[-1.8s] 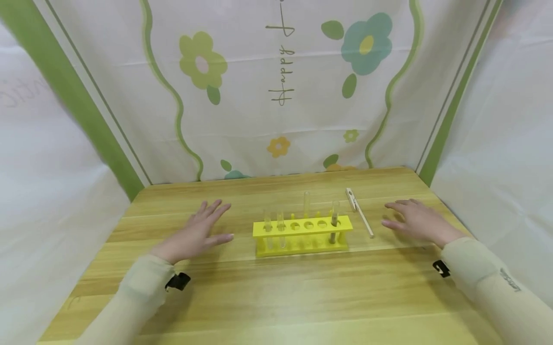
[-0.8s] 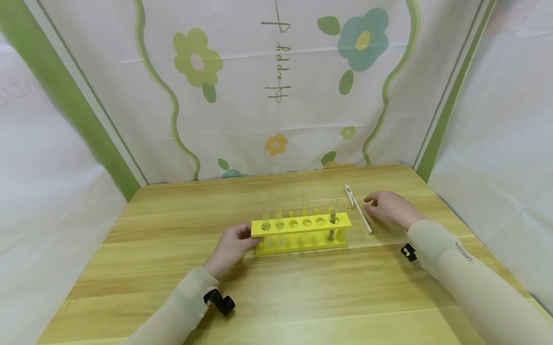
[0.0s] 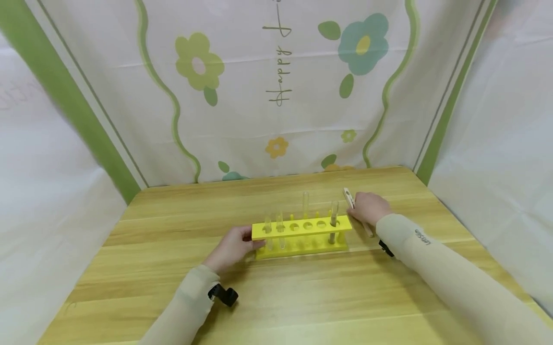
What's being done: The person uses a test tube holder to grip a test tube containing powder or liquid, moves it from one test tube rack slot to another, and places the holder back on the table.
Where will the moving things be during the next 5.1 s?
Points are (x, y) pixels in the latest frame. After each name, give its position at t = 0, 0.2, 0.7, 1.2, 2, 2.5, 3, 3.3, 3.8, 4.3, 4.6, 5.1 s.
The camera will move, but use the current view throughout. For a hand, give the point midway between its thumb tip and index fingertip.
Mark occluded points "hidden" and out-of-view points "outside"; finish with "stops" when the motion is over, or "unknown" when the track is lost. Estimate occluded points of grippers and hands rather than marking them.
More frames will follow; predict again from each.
wooden test tube holder: (357, 210) (357, 208) (367, 189) (373, 184) (363, 198) (362, 199) (363, 202) (363, 206) (361, 218) stops
right hand: (355, 213) (360, 212) (366, 188) (366, 190) (358, 201) (357, 203) (359, 207) (358, 211) (355, 221) stops

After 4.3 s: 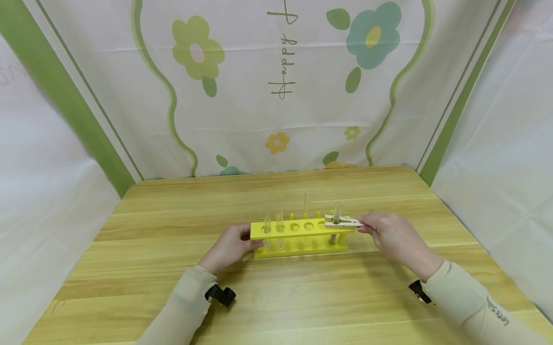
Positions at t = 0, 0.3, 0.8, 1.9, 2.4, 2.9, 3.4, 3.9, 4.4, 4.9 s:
wooden test tube holder: (365, 224) (365, 224) (364, 223) (372, 212) (375, 200) (374, 196) (369, 197) (363, 202) (361, 203) (360, 207)
glass test tube with dark contents: (336, 222) (336, 222) (336, 222) (340, 213) (343, 200) (341, 195) (336, 196) (330, 201) (328, 204) (327, 206)
right hand: (358, 227) (358, 228) (356, 226) (361, 216) (366, 204) (366, 198) (361, 199) (354, 204) (352, 207) (350, 211)

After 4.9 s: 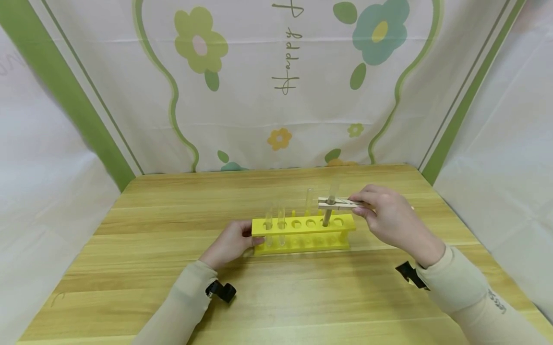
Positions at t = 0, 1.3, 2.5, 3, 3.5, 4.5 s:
wooden test tube holder: (363, 205) (355, 219) (354, 222) (354, 221) (354, 221) (354, 217)
glass test tube with dark contents: (330, 204) (325, 218) stops
right hand: (353, 209) (346, 223) (345, 225) (345, 224) (345, 224) (348, 219)

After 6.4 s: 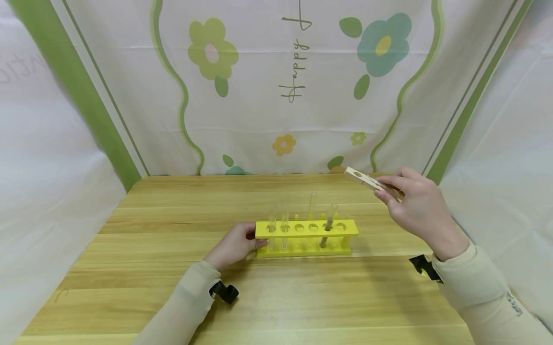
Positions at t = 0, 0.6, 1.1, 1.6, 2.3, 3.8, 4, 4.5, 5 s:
wooden test tube holder: (383, 189) (387, 196) (387, 203) (387, 211) (390, 218) (388, 226) stops
right hand: (379, 190) (382, 196) (381, 205) (381, 210) (385, 217) (384, 226) stops

